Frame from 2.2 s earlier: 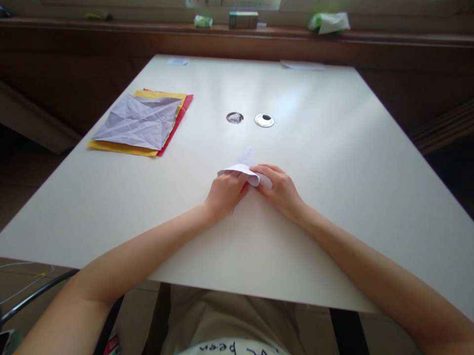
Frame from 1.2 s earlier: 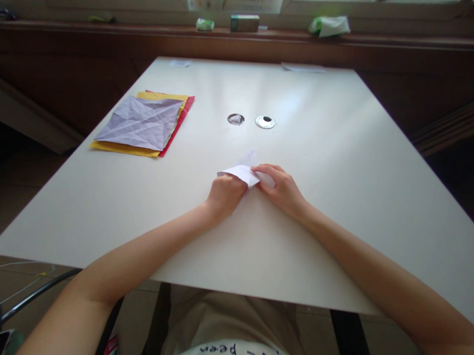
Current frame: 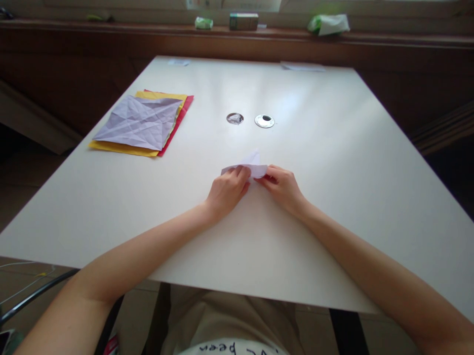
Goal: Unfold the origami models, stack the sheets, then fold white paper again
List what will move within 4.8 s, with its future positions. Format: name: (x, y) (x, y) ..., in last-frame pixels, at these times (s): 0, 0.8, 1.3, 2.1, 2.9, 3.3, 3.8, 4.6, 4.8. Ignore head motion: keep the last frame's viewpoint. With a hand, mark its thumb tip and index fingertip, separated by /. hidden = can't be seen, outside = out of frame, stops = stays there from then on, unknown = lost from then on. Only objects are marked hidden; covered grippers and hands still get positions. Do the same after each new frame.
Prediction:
white folded origami paper: (251, 172) (250, 173) (251, 173) (251, 172) (249, 175) (254, 172) (250, 181) (248, 177) (249, 177)
left hand: (245, 181)/(246, 178) (252, 189)/(253, 189) (252, 190)/(255, 191) (254, 192)/(265, 189) (249, 191)/(263, 187) (257, 192)/(265, 192) (246, 167)/(246, 169) (234, 173)/(234, 158) (236, 174)/(235, 159)
right hand: (258, 177)/(257, 183) (264, 171)/(259, 173) (267, 170)/(261, 171) (264, 174)/(259, 172) (263, 177)/(259, 174) (266, 171)/(263, 172) (265, 171)/(263, 173) (253, 186)/(247, 187) (252, 187)/(246, 187)

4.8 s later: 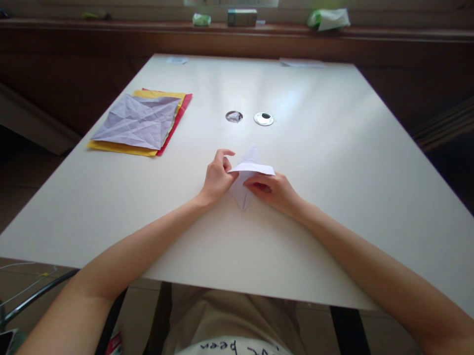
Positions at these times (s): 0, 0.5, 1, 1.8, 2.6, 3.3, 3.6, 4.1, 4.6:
left hand: (236, 173)/(234, 157) (254, 176)/(247, 154) (253, 174)/(248, 153) (253, 173)/(248, 151) (248, 168)/(245, 159) (237, 178)/(230, 175) (238, 185)/(228, 185) (240, 188)/(230, 188) (241, 193)/(232, 191)

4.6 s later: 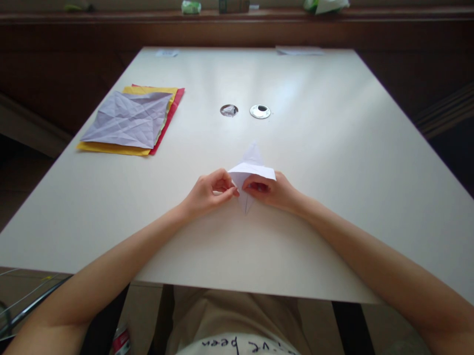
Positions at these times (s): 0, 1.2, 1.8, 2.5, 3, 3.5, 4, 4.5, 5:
left hand: (238, 192)/(229, 190) (236, 201)/(239, 200) (235, 200)/(244, 201) (233, 206)/(246, 206) (227, 216)/(242, 216) (233, 205)/(246, 199) (233, 204)/(246, 193) (233, 202)/(244, 193) (232, 201)/(242, 194)
right hand: (249, 188)/(245, 190) (247, 186)/(250, 189) (247, 186)/(249, 188) (247, 186)/(248, 188) (247, 186)/(248, 188) (251, 181)/(252, 187) (250, 182)/(250, 181) (256, 177)/(257, 182) (256, 179)/(254, 182)

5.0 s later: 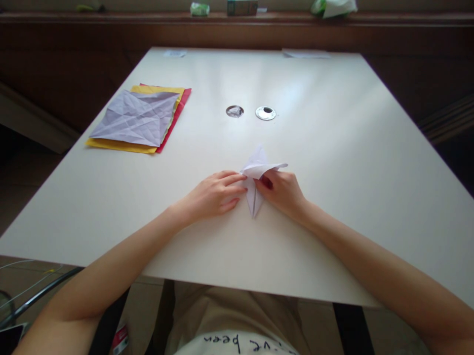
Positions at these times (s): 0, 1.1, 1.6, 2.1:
left hand: (237, 199)/(246, 194) (239, 199)/(248, 189) (236, 193)/(248, 189) (232, 184)/(241, 180)
right hand: (260, 179)/(258, 181) (262, 177)/(264, 179) (258, 176)/(263, 188) (260, 184)/(265, 194)

